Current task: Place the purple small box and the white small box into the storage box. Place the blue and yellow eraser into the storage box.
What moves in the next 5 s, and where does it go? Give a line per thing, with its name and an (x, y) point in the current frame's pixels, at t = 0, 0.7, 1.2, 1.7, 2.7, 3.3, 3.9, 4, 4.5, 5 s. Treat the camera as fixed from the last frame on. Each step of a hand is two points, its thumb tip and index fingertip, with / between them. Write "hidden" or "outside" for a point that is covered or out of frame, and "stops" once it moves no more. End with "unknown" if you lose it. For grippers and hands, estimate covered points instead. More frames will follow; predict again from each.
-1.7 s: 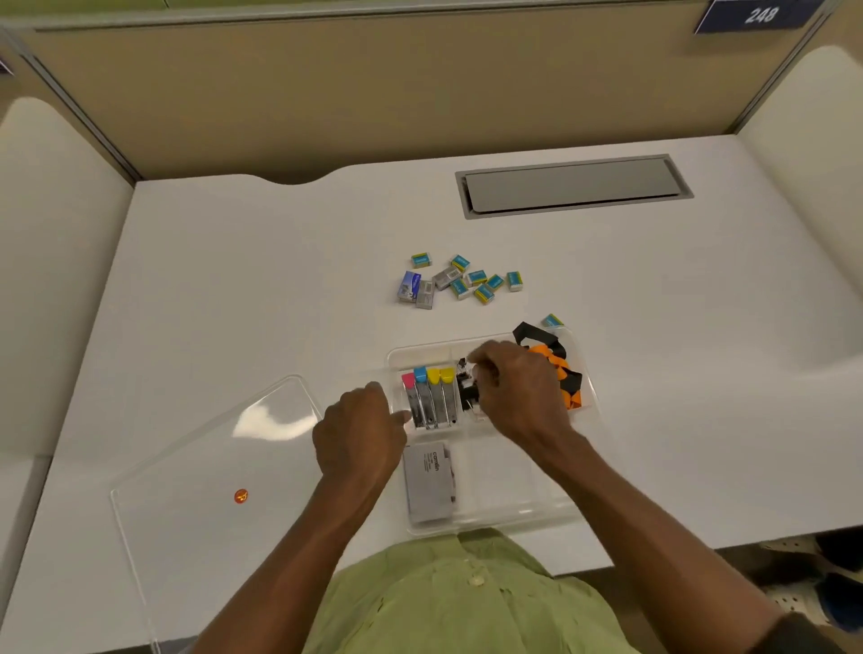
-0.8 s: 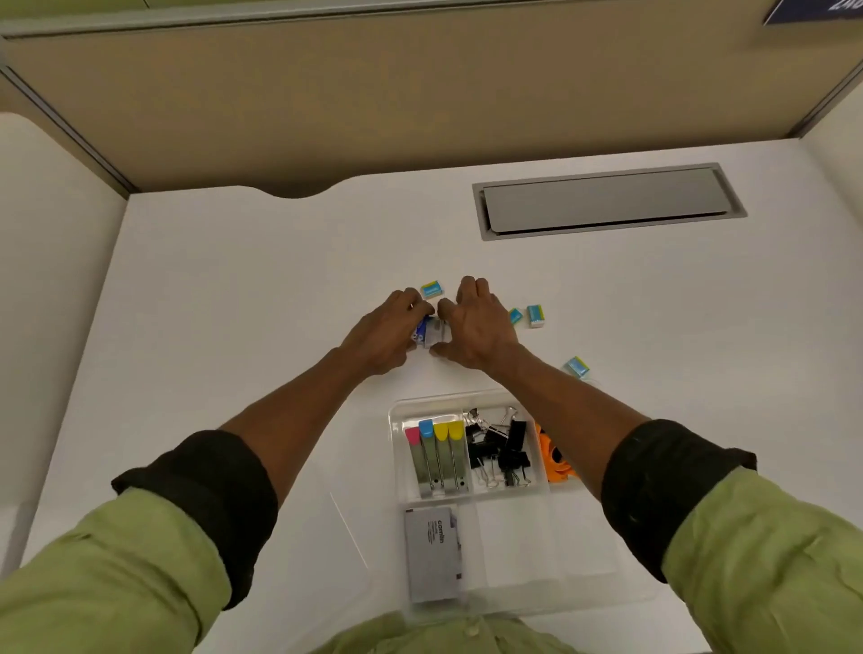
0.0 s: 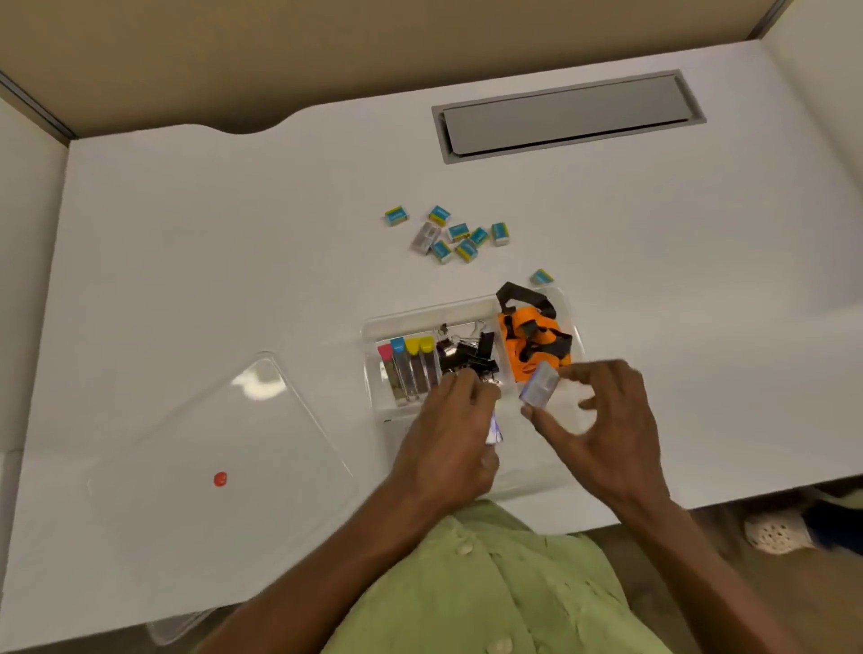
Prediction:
purple small box: (494, 432) (486, 449) (475, 455) (475, 455) (471, 461) (459, 419) stops
white small box: (541, 386) (526, 426) hidden hidden hidden hidden (490, 456) stops
left hand: (489, 448)/(497, 397) (502, 457)/(495, 407) (384, 440)/(366, 436) (380, 439)/(371, 442) (381, 443)/(373, 446) (382, 441)/(372, 446) (384, 444)/(374, 447) (383, 443)/(375, 446) (378, 440)/(373, 444) (376, 444)/(373, 446)
right hand: (530, 416)/(562, 379) (523, 460)/(541, 407) (527, 451)/(525, 438) (508, 466)/(510, 445) (473, 461)/(465, 443) (456, 428)/(470, 414) (509, 476)/(496, 444) (514, 495)/(498, 458) (516, 318)/(504, 314) (417, 248)/(427, 218)

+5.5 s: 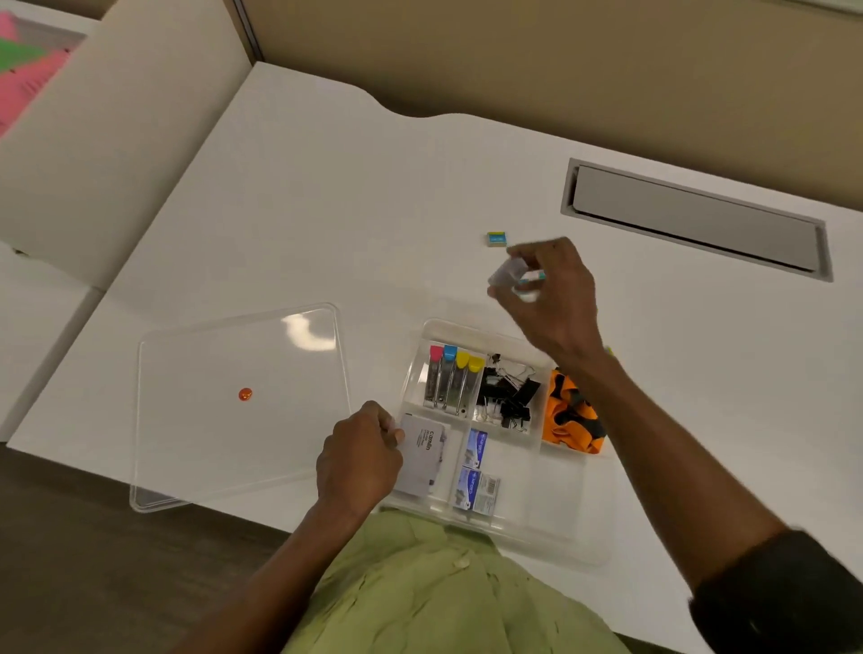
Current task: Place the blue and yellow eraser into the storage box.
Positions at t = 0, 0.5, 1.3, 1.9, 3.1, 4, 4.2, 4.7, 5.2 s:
white small box: (507, 275) (497, 461) stops
blue and yellow eraser: (524, 288) (524, 288) (524, 288) (524, 288) (529, 302) (557, 488) (569, 490) (543, 479) (543, 479)
blue and yellow eraser: (607, 356) (607, 356) (607, 356) (608, 355) (574, 316) hidden hidden (576, 471) (576, 471)
left hand: (396, 429)/(391, 429) (399, 427)/(390, 429) (406, 427)/(388, 423) (535, 307)/(515, 286) (537, 312)/(530, 287) (575, 506)/(578, 471) (584, 515)/(582, 476) (450, 349)/(441, 347) (420, 342)/(416, 326)
right hand: (495, 289)/(515, 259) (504, 487)/(505, 456) (502, 445)/(495, 437) (591, 340)/(632, 325) (574, 322)/(583, 304) (580, 496)/(594, 501) (611, 488)/(605, 486) (598, 342)/(602, 332) (549, 303)/(545, 270)

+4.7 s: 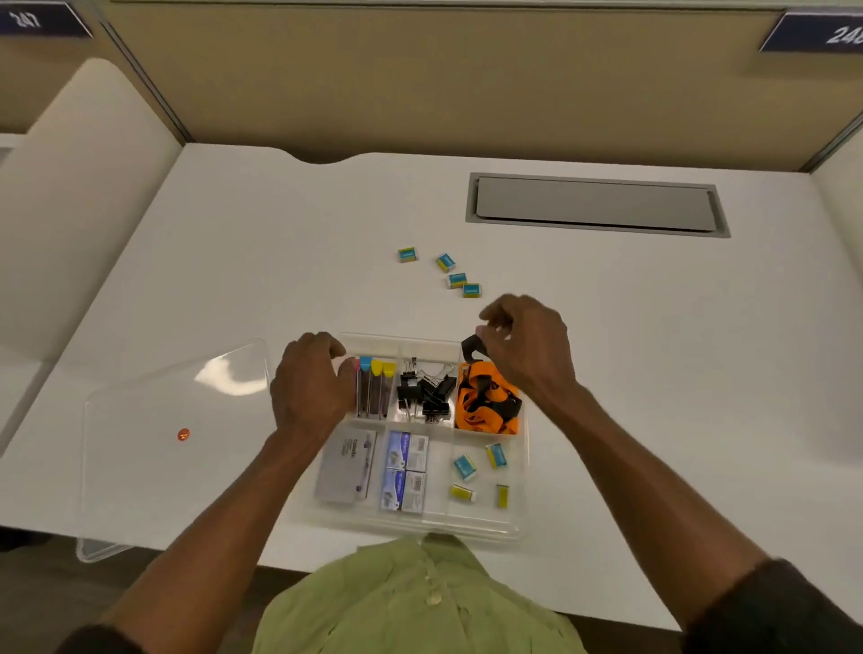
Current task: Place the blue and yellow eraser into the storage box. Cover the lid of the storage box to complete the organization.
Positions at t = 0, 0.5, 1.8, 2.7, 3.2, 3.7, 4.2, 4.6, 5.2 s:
blue and yellow eraser: (407, 255) (407, 255) (407, 255) (399, 265) (450, 291) (482, 448) hidden hidden hidden
left hand: (351, 358)/(341, 358) (333, 358)/(327, 344) (334, 368)/(326, 343) (340, 371)/(328, 339) (340, 372)/(328, 342) (336, 366)/(325, 342) (312, 368)/(297, 363) (156, 425)/(130, 424) (142, 433)/(76, 458)
right hand: (481, 328)/(485, 318) (462, 304)/(454, 275) (471, 438)/(467, 430) (403, 272)/(397, 258) (445, 302)/(452, 283) (473, 458)/(478, 436) (384, 441)/(376, 436) (254, 436)/(262, 402) (192, 442)/(247, 390)

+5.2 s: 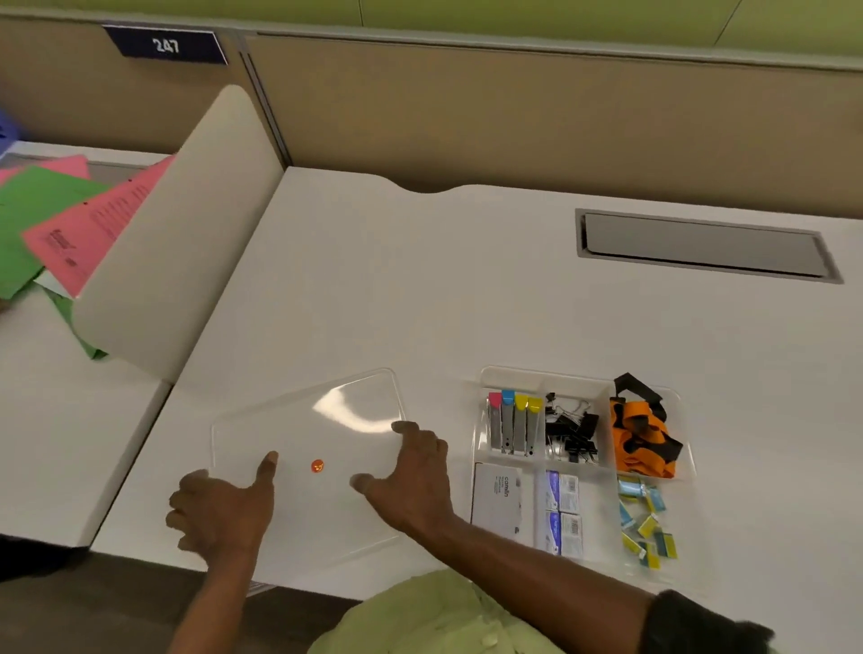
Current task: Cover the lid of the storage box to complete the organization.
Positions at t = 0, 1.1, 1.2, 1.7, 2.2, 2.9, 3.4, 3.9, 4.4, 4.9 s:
clear plastic lid with orange sticker: (317, 469) (577, 444) (579, 456) (576, 464) (580, 466) (579, 428) stops
clear compartment storage box: (577, 471) (577, 471) (577, 471) (577, 471) (583, 475) (580, 437) stops
left hand: (278, 462)/(209, 487) (525, 429)/(465, 400) (526, 442)/(465, 410) (524, 463)/(474, 425) (527, 465)/(495, 406) (546, 442)/(499, 370) (564, 447)/(513, 353) (567, 443)/(515, 355) (561, 447)/(516, 380) (561, 446)/(516, 381)
right hand: (355, 475)/(396, 421) (650, 468)/(689, 441) (651, 480)/(692, 450) (643, 515)/(681, 473) (648, 506)/(670, 457) (629, 442)/(658, 396) (629, 440)/(643, 392) (620, 436)/(636, 394) (613, 395)/(646, 342) (616, 394)/(648, 341)

